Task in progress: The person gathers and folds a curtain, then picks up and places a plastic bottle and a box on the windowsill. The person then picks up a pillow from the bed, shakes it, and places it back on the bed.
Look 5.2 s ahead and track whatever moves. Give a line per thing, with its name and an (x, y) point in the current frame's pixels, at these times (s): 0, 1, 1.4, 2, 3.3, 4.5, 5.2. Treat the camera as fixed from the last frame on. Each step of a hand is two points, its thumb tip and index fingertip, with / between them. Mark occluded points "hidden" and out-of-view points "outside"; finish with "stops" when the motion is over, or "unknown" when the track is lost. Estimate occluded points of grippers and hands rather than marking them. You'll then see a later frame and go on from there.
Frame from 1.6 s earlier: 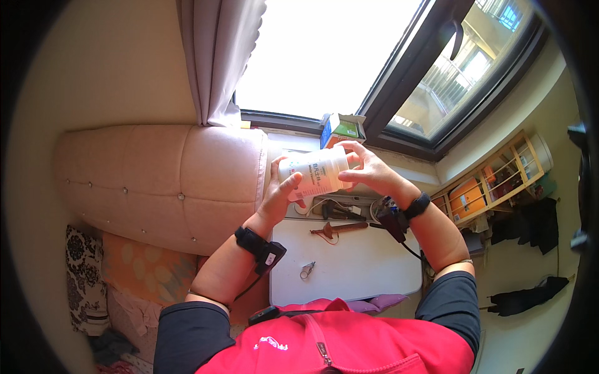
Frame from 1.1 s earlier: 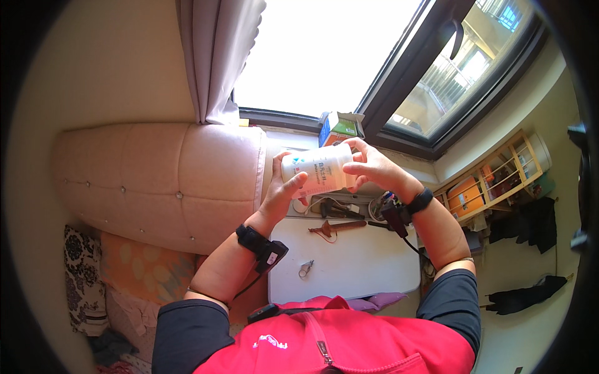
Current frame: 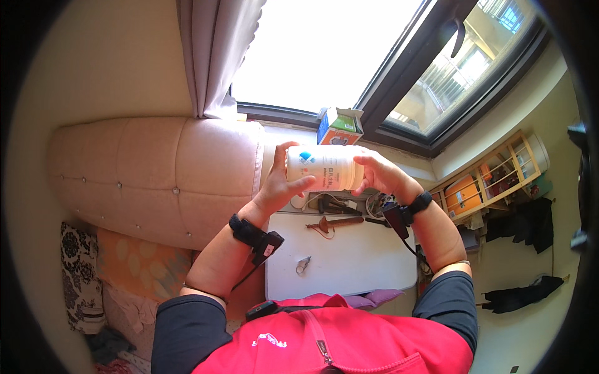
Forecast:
white plastic bottle with blue logo: (324, 168) (330, 178) (331, 177) (333, 188) (329, 213) (317, 128) (233, 102)
left hand: (315, 180)/(299, 146) (321, 189)/(304, 154) (312, 174)/(301, 158) (329, 201)/(309, 168) (320, 221)/(312, 193) (258, 186)/(243, 139) (228, 196)/(217, 148)
right hand: (354, 153)/(340, 155) (359, 156)/(339, 175) (354, 166)/(350, 157) (356, 163)/(337, 178) (337, 197)/(323, 197) (325, 118)/(326, 109) (235, 104)/(227, 84)

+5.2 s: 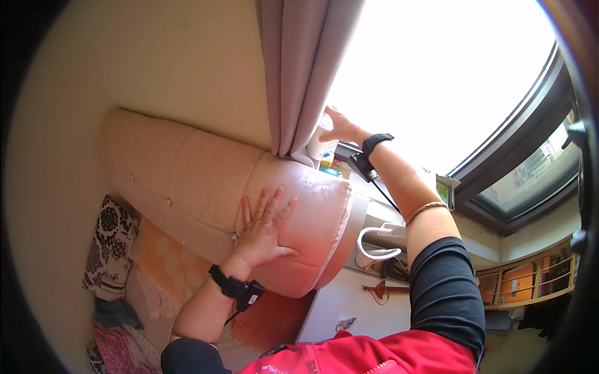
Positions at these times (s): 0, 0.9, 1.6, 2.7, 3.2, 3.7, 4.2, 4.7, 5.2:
white plastic bottle with blue logo: (322, 140) (334, 144) (338, 142) stops
right hand: (323, 140)/(318, 113) (341, 151)/(330, 119) (337, 145)/(351, 121) (349, 149)/(354, 139) (406, 223)/(408, 204) (404, 342)/(410, 333) (375, 345)/(377, 335) (368, 342)/(370, 333) (353, 337)/(356, 324)

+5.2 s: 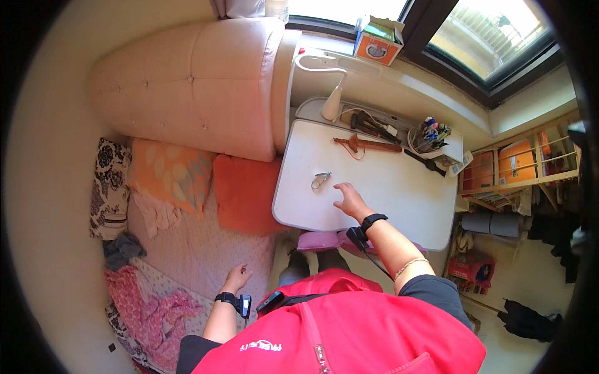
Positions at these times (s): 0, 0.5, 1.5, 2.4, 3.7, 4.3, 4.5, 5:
orange and green cardboard box: (378, 41) (378, 41) (378, 41) (376, 35) (326, 31) (318, 30) (318, 27) (307, 21)
left hand: (252, 272)/(246, 264) (238, 150)/(233, 131) (280, 12)/(287, 6) (281, 15)/(287, 11) (285, 8)/(291, 4) (287, 16)/(296, 6) (272, 26)/(280, 12) (246, 125)/(250, 112)
right hand: (336, 204)/(337, 187) (353, 215)/(354, 202) (401, 44)/(405, 51) (389, 50)/(387, 19) (329, 36)/(323, 14) (316, 35)/(309, 10) (316, 29)/(312, 6) (412, 112)/(421, 95)

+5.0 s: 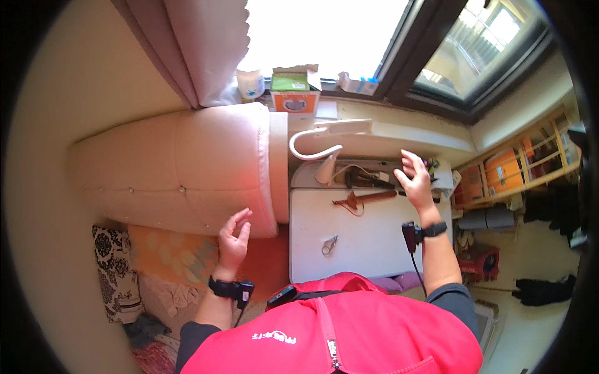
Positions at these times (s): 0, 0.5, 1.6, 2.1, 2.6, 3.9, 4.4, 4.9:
metal nail clipper with key ring: (329, 245) (329, 245) (329, 245) (329, 245) (308, 217) (333, 301) (397, 255) (419, 157)
left hand: (248, 224)/(248, 210) (307, 266)/(309, 252) outside outside (242, 344)/(240, 341) (328, 293)/(332, 294) (391, 255)/(388, 263) (307, 314)/(308, 312)
right hand: (398, 172)/(404, 153) (423, 254)/(433, 238) (329, 319)/(321, 313) (296, 246)/(300, 237) (314, 213)/(314, 206) (335, 286)/(329, 278) (394, 254)/(385, 251) (419, 158)/(420, 157)

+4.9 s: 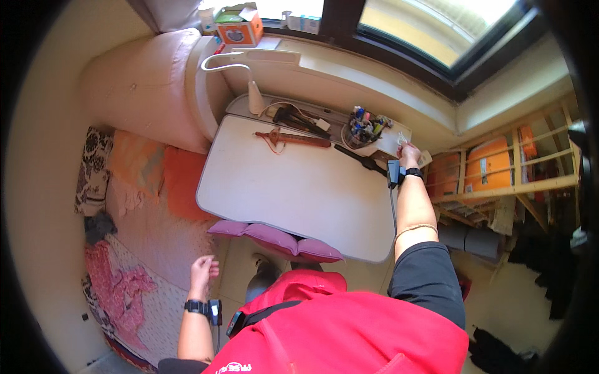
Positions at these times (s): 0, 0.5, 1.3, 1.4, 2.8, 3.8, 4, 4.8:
light pink towel: (124, 194) (124, 194) (124, 194) (124, 194) (163, 259) (147, 284) (114, 277) (165, 313)
orange leaf-pattern pillow: (137, 162) (137, 162) (137, 162) (137, 162) (137, 162) (137, 162) (137, 162) (140, 177)
left hand: (210, 258)/(213, 257) (224, 294)/(225, 292) (221, 345)/(222, 344) (221, 344)/(223, 343) (173, 288)/(161, 281) (169, 305)/(166, 305) (163, 299)/(167, 297) (187, 331)/(187, 333)
right hand: (403, 141)/(404, 141) (417, 141)/(419, 136) (212, 227)/(209, 212) (210, 224)/(207, 211) (201, 243)/(200, 241) (176, 261)/(177, 258) (152, 276)/(152, 272) (149, 207)/(154, 200)

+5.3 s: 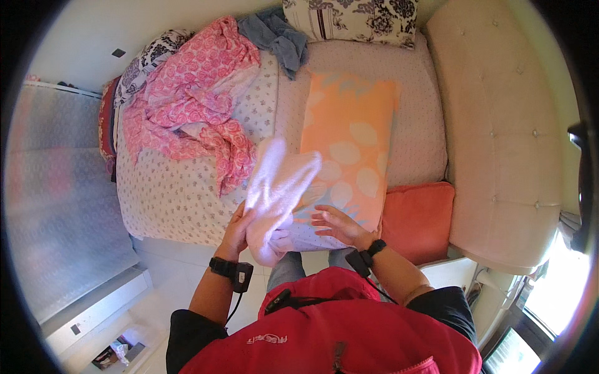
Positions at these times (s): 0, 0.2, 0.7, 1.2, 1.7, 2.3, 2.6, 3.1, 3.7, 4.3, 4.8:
light pink towel: (274, 198) (264, 229) (195, 332) outside outside outside outside outside outside outside outside
left hand: (253, 212)/(257, 196) (261, 226)/(267, 206) (256, 270)/(248, 216) (293, 266)/(302, 252) (319, 340)/(318, 330) (264, 277)/(272, 277) (219, 258)/(225, 252) (198, 242)/(197, 234) (195, 252)/(198, 251) (173, 263)/(177, 260) (256, 334)/(260, 332)
right hand: (324, 215)/(315, 214) (302, 201)/(293, 199) (311, 208)/(300, 204) (312, 287)/(304, 275) (318, 329)/(322, 321) (363, 346)/(358, 343) outside/(399, 373) (398, 373)/(395, 370) (372, 359)/(368, 358) (356, 356)/(352, 354) (281, 349)/(294, 333)

